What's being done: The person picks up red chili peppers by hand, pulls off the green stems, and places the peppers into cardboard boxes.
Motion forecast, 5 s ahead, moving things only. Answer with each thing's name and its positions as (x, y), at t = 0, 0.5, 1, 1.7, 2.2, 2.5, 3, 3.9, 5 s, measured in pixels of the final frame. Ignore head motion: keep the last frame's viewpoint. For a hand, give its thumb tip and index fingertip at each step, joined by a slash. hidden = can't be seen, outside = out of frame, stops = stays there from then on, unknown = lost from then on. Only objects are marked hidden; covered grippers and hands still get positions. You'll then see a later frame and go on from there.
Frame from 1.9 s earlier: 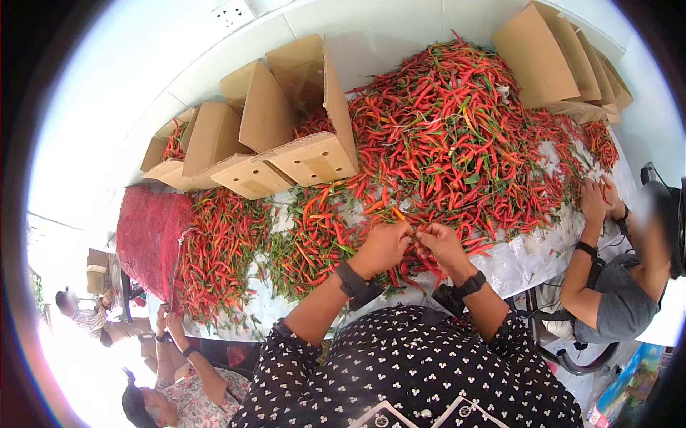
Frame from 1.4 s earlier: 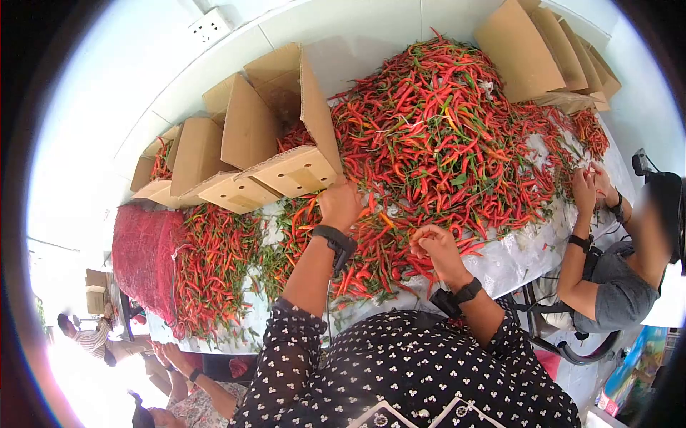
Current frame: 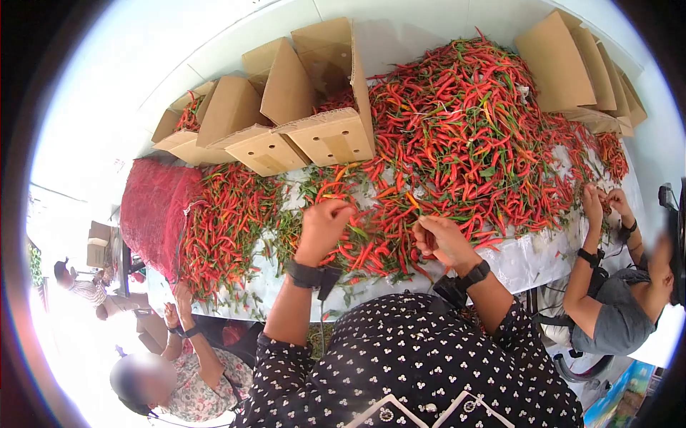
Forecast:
small handful of red chilies: (424, 238) (433, 237) (435, 243) (445, 240) (497, 261) (490, 256) (491, 258) (493, 260) (487, 250)
left hand: (347, 211)/(344, 208) (337, 227)/(333, 221) (330, 223)/(326, 217) (431, 233)/(436, 222) (414, 217)/(416, 208) (384, 190)/(385, 185) (453, 227)/(460, 219) (434, 227)/(441, 219) (416, 208)/(422, 200)
right hand: (424, 217)/(420, 230) (428, 217)/(424, 227) (430, 225)/(424, 235) (449, 223)/(442, 228) (504, 248)/(499, 246) (496, 240)/(492, 246) (495, 242)/(490, 245) (494, 246)/(490, 245) (482, 249)/(481, 244)

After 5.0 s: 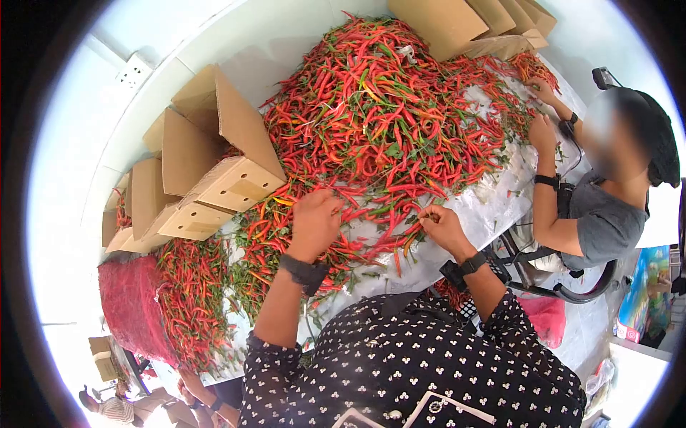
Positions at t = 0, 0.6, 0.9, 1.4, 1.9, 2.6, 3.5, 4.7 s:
small handful of red chilies: (429, 221) (471, 248) (485, 269) hidden hidden hidden hidden hidden
large bunch of red chilies: hidden hidden hidden hidden (349, 217) (347, 211) (371, 217) (374, 225)
left hand: (335, 216)/(337, 205) (363, 222)/(362, 216) (336, 215)/(334, 212) (325, 222)/(325, 202) (364, 223)/(355, 224) (349, 225)/(354, 219) (351, 235)/(363, 237) (362, 223)/(365, 216)
right hand: (422, 223)/(420, 219) (464, 243)/(462, 246) (482, 267)/(482, 266) (416, 233)/(410, 225) (372, 228)/(369, 220) (359, 208)/(357, 208) (362, 210)/(360, 210) (367, 229)/(365, 224)

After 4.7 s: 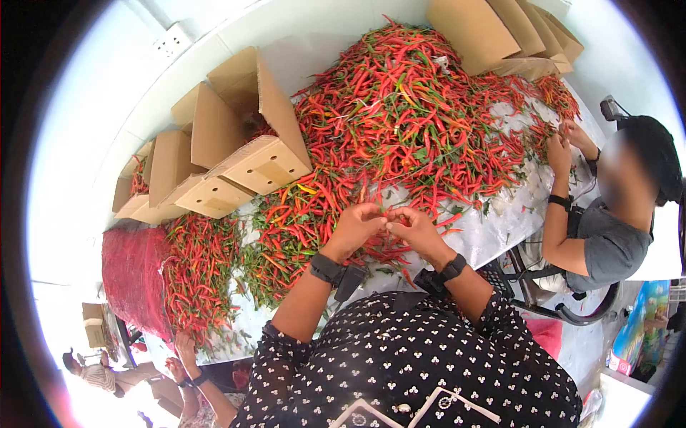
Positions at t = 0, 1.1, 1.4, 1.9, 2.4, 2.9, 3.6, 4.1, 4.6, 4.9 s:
large bunch of red chilies: (397, 221) (411, 238) (420, 227) (428, 217) (444, 222) (433, 221) (442, 216) (479, 233) (450, 232) (462, 242)
left hand: (385, 218)/(388, 212) (385, 227)/(384, 221) (397, 228)/(396, 222) (404, 226)/(398, 225) (405, 238)/(402, 232) (415, 224)/(410, 226) (421, 221)/(415, 223) (422, 221)/(418, 214) (431, 227)/(430, 216) (428, 224)/(434, 213)
right hand: (389, 224)/(387, 219) (416, 243)/(415, 233) (414, 218)/(412, 217) (416, 215)/(417, 215) (451, 214)/(441, 211) (427, 212)/(427, 213) (430, 210)/(433, 208) (483, 222)/(477, 221) (444, 217)/(441, 220) (460, 226)/(456, 230)

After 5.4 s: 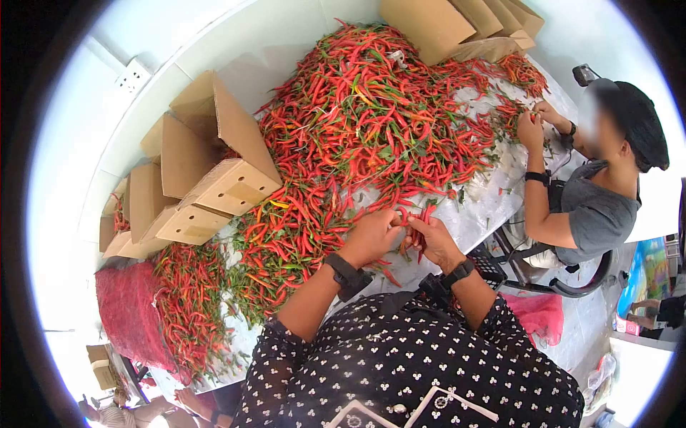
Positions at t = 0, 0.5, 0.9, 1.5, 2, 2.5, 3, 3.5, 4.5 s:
large bunch of red chilies: (420, 229) (426, 226) (435, 241) (462, 242) (392, 240) (394, 257) (393, 230) (356, 215) (334, 234)
left hand: (398, 231)/(394, 222) (401, 227)/(399, 218) (412, 244)/(413, 242) (411, 226)/(404, 223) (367, 235)/(370, 231) (337, 249)/(336, 248) (353, 254)/(351, 249) (343, 238)/(340, 233) (275, 248)/(280, 244)
right hand: (411, 218)/(408, 224) (416, 217)/(414, 223) (429, 246)/(424, 243) (452, 232)/(454, 235) (377, 238)/(378, 242) (380, 256)/(383, 260) (382, 222)/(382, 222) (344, 227)/(342, 223) (323, 239)/(320, 238)

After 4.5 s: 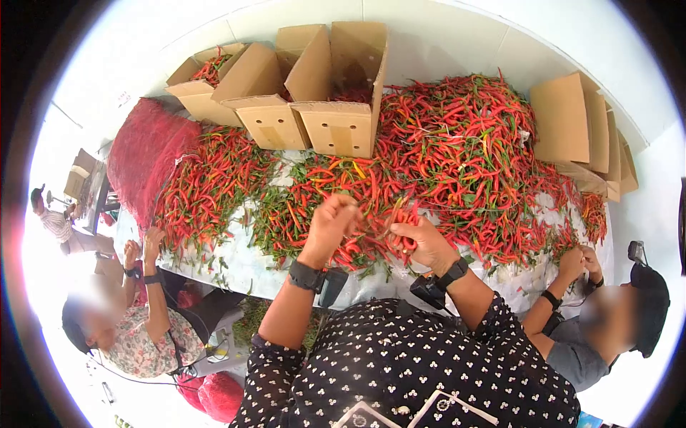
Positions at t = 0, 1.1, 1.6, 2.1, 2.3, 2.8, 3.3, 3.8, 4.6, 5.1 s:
large bunch of red chilies: (404, 228) (368, 46) (377, 105) (365, 234) (353, 233) (346, 228) (255, 39) hidden hidden hidden
bunch of red chilies: hidden hidden hidden hidden hidden hidden hidden hidden (353, 230) (343, 219)
left hand: (348, 202)/(352, 202) (252, 264)/(255, 269) (258, 268)/(254, 264) (334, 237)/(328, 236) (329, 233)/(330, 236) (312, 227)/(317, 242) (291, 245)/(287, 240) (358, 255)/(361, 238) (339, 230)/(338, 227) (323, 219)/(327, 220)
right hand: (393, 225)/(389, 223) (349, 41)/(350, 44) (357, 107)/(359, 110) (351, 237)/(354, 236) (342, 241)/(343, 238) (337, 240)/(338, 236) (242, 46)/(254, 32) (412, 243)/(412, 225) (357, 241)/(356, 229) (346, 227)/(338, 224)

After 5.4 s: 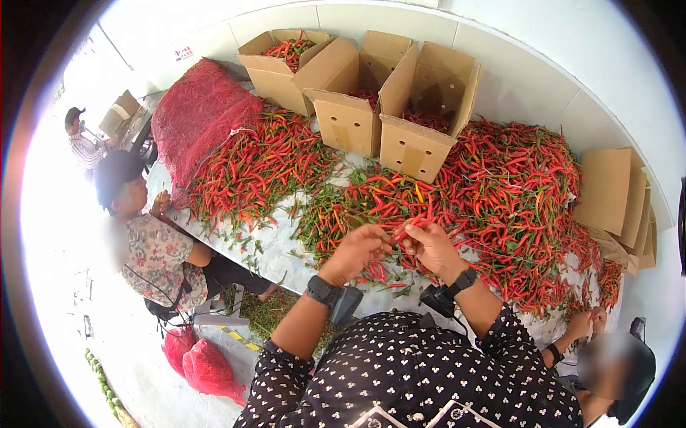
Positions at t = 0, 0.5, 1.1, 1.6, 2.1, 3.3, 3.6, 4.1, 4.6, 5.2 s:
bunch of red chilies: (409, 230) (413, 235) (413, 242) (421, 249) (413, 250) (449, 274) (437, 271) (472, 286) (489, 222) (462, 132)
left hand: (379, 237)/(383, 232) (392, 252)/(392, 248) (380, 262)/(379, 257) (399, 253)/(398, 249) (396, 247)/(392, 248) (425, 267)/(429, 260) (424, 269)/(423, 265) (398, 249)/(399, 243) (392, 254)/(397, 249) (383, 245)/(377, 237)
right hand: (411, 224)/(406, 226) (402, 237)/(401, 238) (419, 228)/(409, 228) (429, 234)/(414, 238) (414, 249)/(408, 240) (450, 261)/(442, 268) (434, 261)/(432, 263) (470, 276)/(467, 278) (484, 216)/(480, 218) (451, 121)/(442, 123)

